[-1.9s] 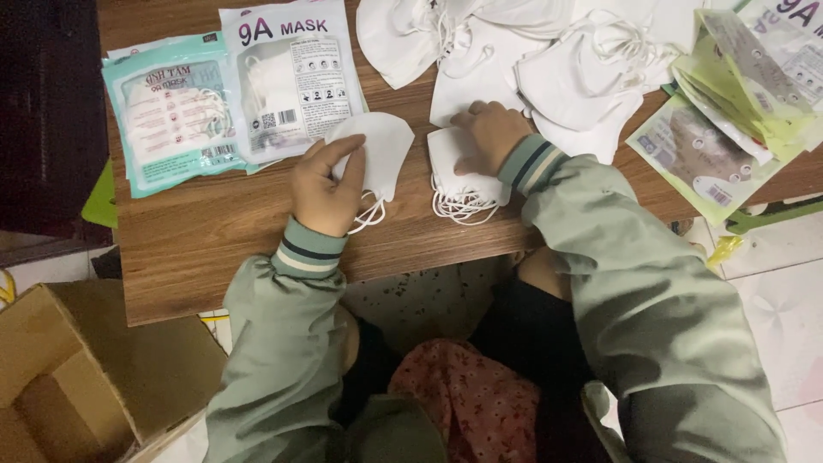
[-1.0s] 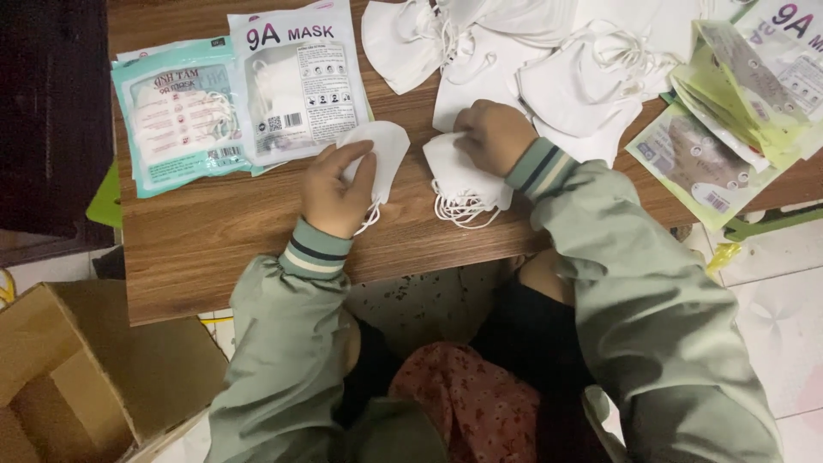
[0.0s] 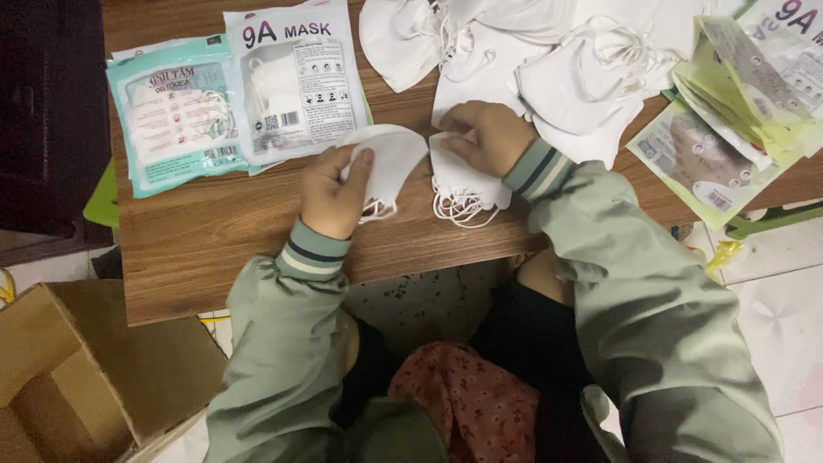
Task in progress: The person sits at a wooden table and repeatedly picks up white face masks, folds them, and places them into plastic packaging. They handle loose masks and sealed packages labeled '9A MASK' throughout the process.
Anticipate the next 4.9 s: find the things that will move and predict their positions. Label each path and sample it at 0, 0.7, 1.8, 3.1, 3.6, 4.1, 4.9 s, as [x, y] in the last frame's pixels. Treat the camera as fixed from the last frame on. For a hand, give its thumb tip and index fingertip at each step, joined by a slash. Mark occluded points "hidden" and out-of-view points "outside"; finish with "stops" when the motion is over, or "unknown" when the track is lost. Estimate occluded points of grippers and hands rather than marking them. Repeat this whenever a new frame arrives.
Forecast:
white face mask: [463, 170] [462, 166] [423, 189] [388, 165] [383, 163] hidden hidden
white face mask: hidden hidden hidden [462, 167] [463, 133] [421, 183] [411, 183]
left hand: [363, 152]/[373, 153] [351, 149]/[362, 150] [382, 162]/[394, 171] [351, 150]/[363, 151] [356, 152]/[366, 160] [371, 150]/[383, 151] [384, 159]/[389, 157]
right hand: [444, 142]/[439, 128] [462, 156]/[458, 131] [415, 165]/[415, 159] [466, 163]/[459, 127] [472, 110]/[474, 104] [425, 160]/[423, 154] [418, 160]/[419, 153]

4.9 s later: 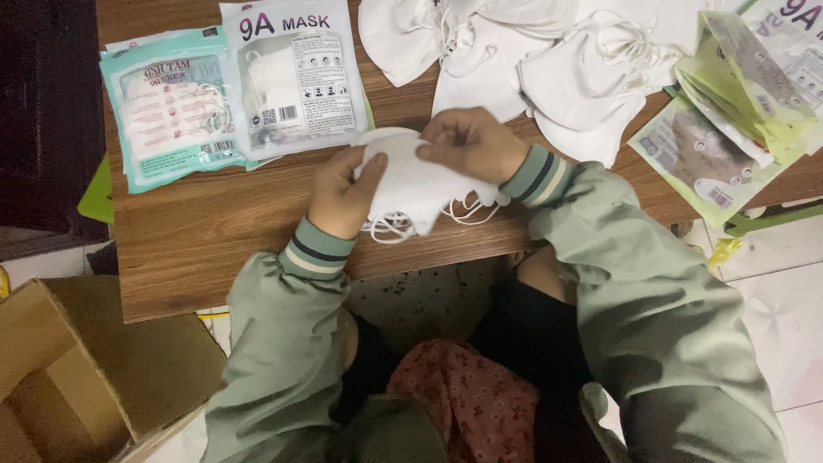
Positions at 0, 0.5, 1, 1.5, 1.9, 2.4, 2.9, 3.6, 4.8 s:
stack of white face masks: [388, 167] [379, 161] [381, 163] [380, 164] [381, 163] [376, 159] [372, 163] [386, 176] [375, 155]
white face mask: [410, 179] [385, 159] [386, 162] [385, 162] [387, 162] [381, 156] hidden hidden hidden
white face mask: hidden [465, 165] [465, 165] [465, 165] [466, 163] [459, 105] [426, 168] [417, 186] [379, 152]
white face mask: hidden hidden hidden hidden hidden [471, 172] hidden hidden [461, 124]
left hand: [383, 154]/[388, 152] [346, 142]/[358, 141] [353, 141]/[363, 140] [353, 142]/[362, 140] [354, 141]/[363, 139] [349, 144]/[360, 145] [360, 143]/[370, 139] [394, 157]/[399, 157] [343, 150]/[356, 138]
right hand: [418, 155]/[418, 148] [466, 154]/[463, 123] [469, 152]/[465, 127] [468, 143]/[460, 122] [470, 147]/[466, 126] [478, 80]/[483, 78] [431, 142]/[428, 136] [416, 158]/[413, 153] [472, 105]/[473, 98]

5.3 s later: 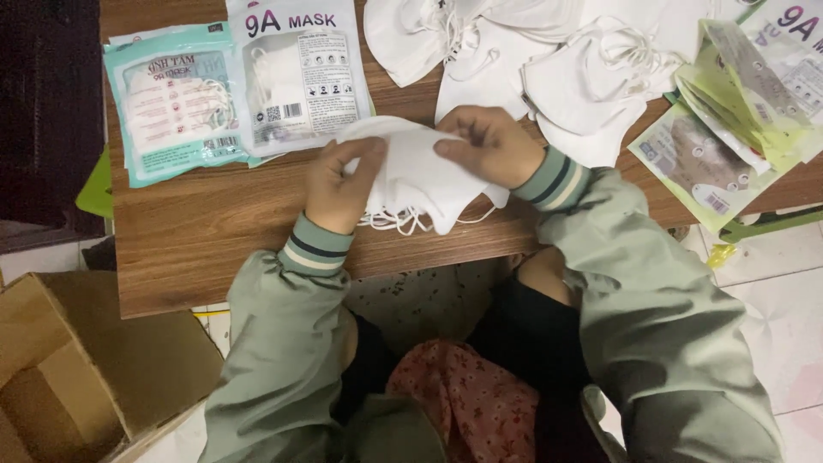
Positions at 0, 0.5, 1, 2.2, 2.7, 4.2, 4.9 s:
stack of white face masks: [382, 161] [386, 164] [385, 156] [387, 167] [391, 176] [369, 156] [386, 162]
white face mask: [428, 174] [413, 177] [398, 167] hidden hidden hidden hidden
white face mask: [494, 193] [494, 193] [476, 168] [431, 185] [425, 189] hidden hidden
white face mask: [477, 89] [477, 89] [477, 89] [477, 89] [477, 89] [428, 143] [413, 168]
left hand: [381, 144]/[381, 139] [376, 148]/[382, 145] [368, 148]/[373, 143] [373, 143]/[386, 142] [390, 158]/[395, 154] [348, 137]/[357, 132] [374, 145]/[376, 143]
right hand: [439, 146]/[431, 141] [438, 145]/[435, 139] [476, 158]/[470, 127] [429, 155]/[425, 149] [424, 153]/[422, 152] [441, 130]/[435, 133] [427, 146]/[426, 156]

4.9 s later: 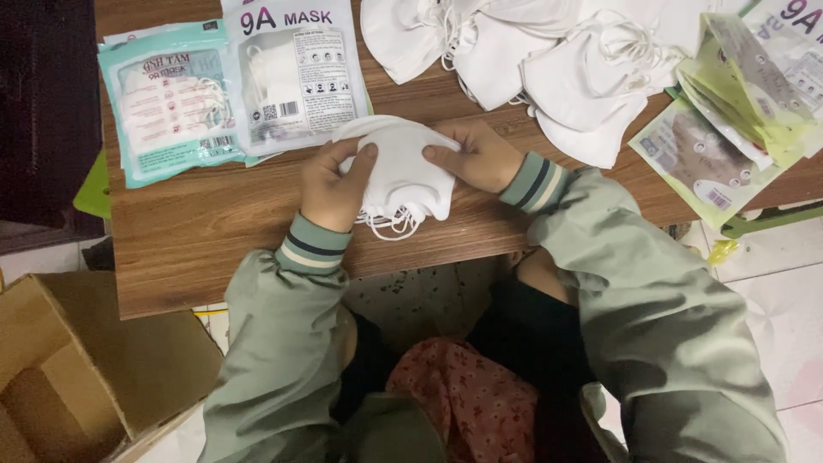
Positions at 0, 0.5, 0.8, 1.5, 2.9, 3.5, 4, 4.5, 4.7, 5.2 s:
stack of white face masks: [383, 161] [378, 158] [378, 156] [377, 156] [369, 161] [383, 161] [404, 175] [421, 189] [417, 174] [414, 180]
white face mask: [410, 167] [391, 155] [391, 155] [392, 154] hidden hidden hidden hidden hidden hidden
white face mask: [491, 67] [491, 67] [491, 67] [492, 65] [421, 132] [393, 145] hidden hidden hidden hidden
left hand: [370, 144]/[373, 142] [358, 145]/[358, 133] [359, 145]/[359, 134] [358, 145]/[358, 133] [349, 137]/[356, 132] [354, 138]/[351, 132] [363, 137]/[365, 129] [373, 143]/[375, 143] [362, 144]/[364, 142] [377, 138]/[376, 138]
right hand: [424, 144]/[423, 154] [500, 111]/[504, 95] [532, 113]/[522, 62] [541, 95]/[541, 75] [458, 98]/[468, 96] [448, 127]/[438, 95] [428, 168]/[426, 158] [422, 187]/[427, 169] [422, 185]/[417, 158] [411, 188]/[411, 166]

